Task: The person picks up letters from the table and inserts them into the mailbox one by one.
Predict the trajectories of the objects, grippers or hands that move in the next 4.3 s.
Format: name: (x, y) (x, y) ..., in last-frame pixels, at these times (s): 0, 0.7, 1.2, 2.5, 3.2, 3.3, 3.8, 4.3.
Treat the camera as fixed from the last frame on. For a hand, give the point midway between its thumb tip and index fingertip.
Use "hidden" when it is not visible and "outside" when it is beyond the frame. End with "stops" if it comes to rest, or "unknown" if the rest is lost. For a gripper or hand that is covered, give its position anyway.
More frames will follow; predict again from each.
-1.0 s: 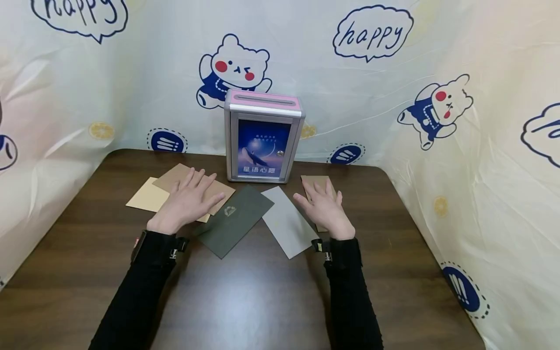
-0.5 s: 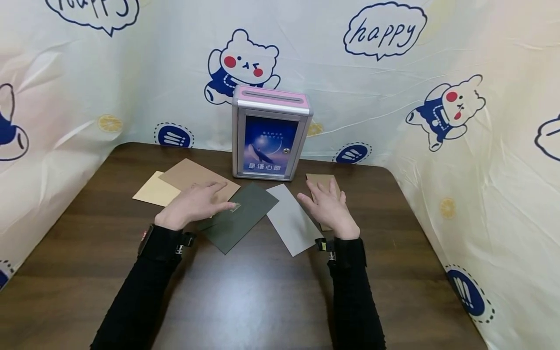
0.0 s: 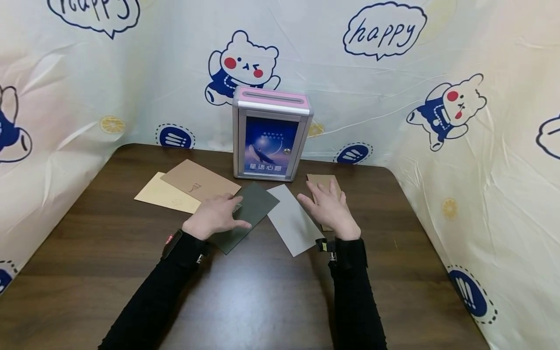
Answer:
dark green envelope: (239, 216) (241, 215) (237, 222) (262, 215) (272, 206) (272, 206) (273, 197) (272, 187)
left hand: (243, 212) (251, 221) (246, 231) (264, 220) (269, 213) (269, 213) (262, 197) (249, 173)

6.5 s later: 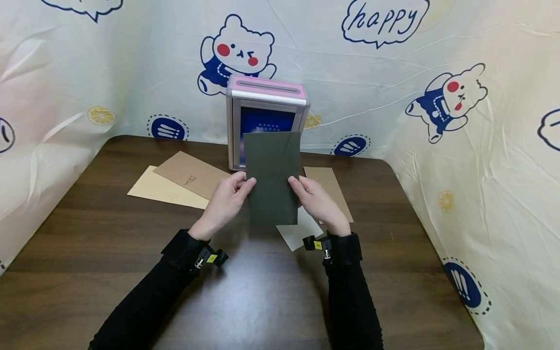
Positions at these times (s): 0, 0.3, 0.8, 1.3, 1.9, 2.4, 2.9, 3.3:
dark green envelope: (272, 179) (272, 182) (275, 186) (277, 185) (273, 186) (273, 151) (277, 86) (273, 37)
left hand: (251, 186) (251, 185) (251, 192) (255, 189) (250, 191) (247, 159) (249, 98) (244, 46)
right hand: (285, 184) (284, 188) (289, 191) (289, 190) (287, 192) (291, 157) (294, 95) (291, 49)

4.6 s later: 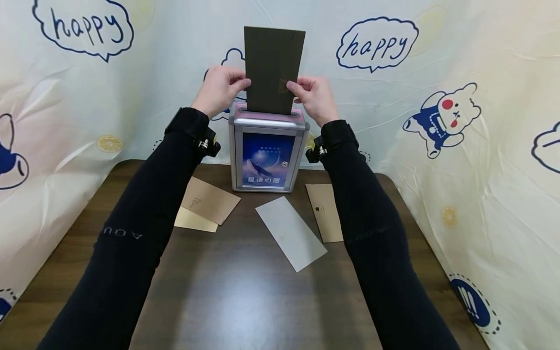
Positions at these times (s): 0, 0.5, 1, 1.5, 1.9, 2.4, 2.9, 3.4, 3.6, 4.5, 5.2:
dark green envelope: (271, 81) (270, 95) (269, 97) (264, 104) (263, 110) hidden hidden hidden hidden hidden hidden
left hand: (247, 84) (246, 96) (245, 84) (245, 98) (241, 102) (228, 105) (221, 122) (228, 160) (229, 167) (270, 203) (262, 217)
right hand: (284, 85) (282, 107) (280, 109) (282, 97) (281, 107) (286, 111) (302, 130) (297, 177) (294, 186) (301, 197) (298, 201)

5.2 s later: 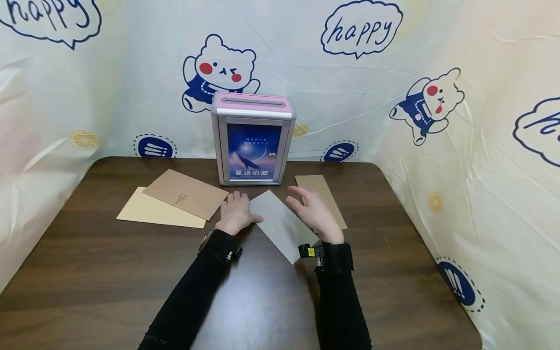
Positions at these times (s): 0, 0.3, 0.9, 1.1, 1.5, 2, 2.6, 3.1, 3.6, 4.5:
light gray envelope: (282, 225) (282, 225) (278, 219) (273, 216) (269, 211) (259, 206) (263, 191) (267, 185) (266, 185) (261, 169)
left hand: (250, 211) (248, 212) (245, 210) (243, 206) (239, 196) (229, 182) (238, 186) (246, 191) (245, 191) (241, 172)
right hand: (286, 193) (285, 195) (284, 200) (284, 202) (279, 211) (278, 212) (278, 199) (280, 194) (279, 194) (281, 178)

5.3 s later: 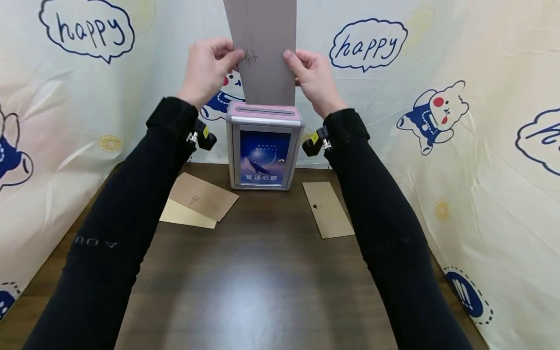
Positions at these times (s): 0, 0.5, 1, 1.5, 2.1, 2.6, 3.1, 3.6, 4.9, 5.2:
light gray envelope: (265, 51) (260, 49) (267, 72) (268, 93) (266, 96) hidden hidden hidden hidden hidden
left hand: (241, 51) (237, 55) (244, 77) (245, 99) (246, 106) (246, 103) (234, 91) (224, 119) (217, 188) (211, 194)
right hand: (281, 58) (273, 56) (279, 80) (280, 107) (280, 110) (283, 107) (299, 97) (293, 136) (318, 181) (321, 183)

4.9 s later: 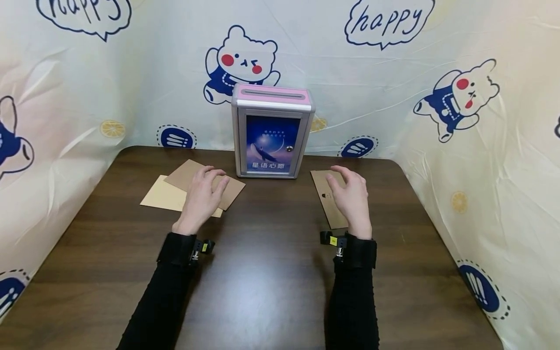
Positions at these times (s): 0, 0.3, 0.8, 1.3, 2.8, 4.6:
pinkish brown envelope: (205, 185) (205, 185) (205, 185) (206, 183) (222, 182) hidden
left hand: (223, 177) (216, 183) (218, 195) (223, 205) (218, 191) (220, 173)
right hand: (328, 171) (332, 172) (324, 173) (322, 173) (315, 174) (237, 217)

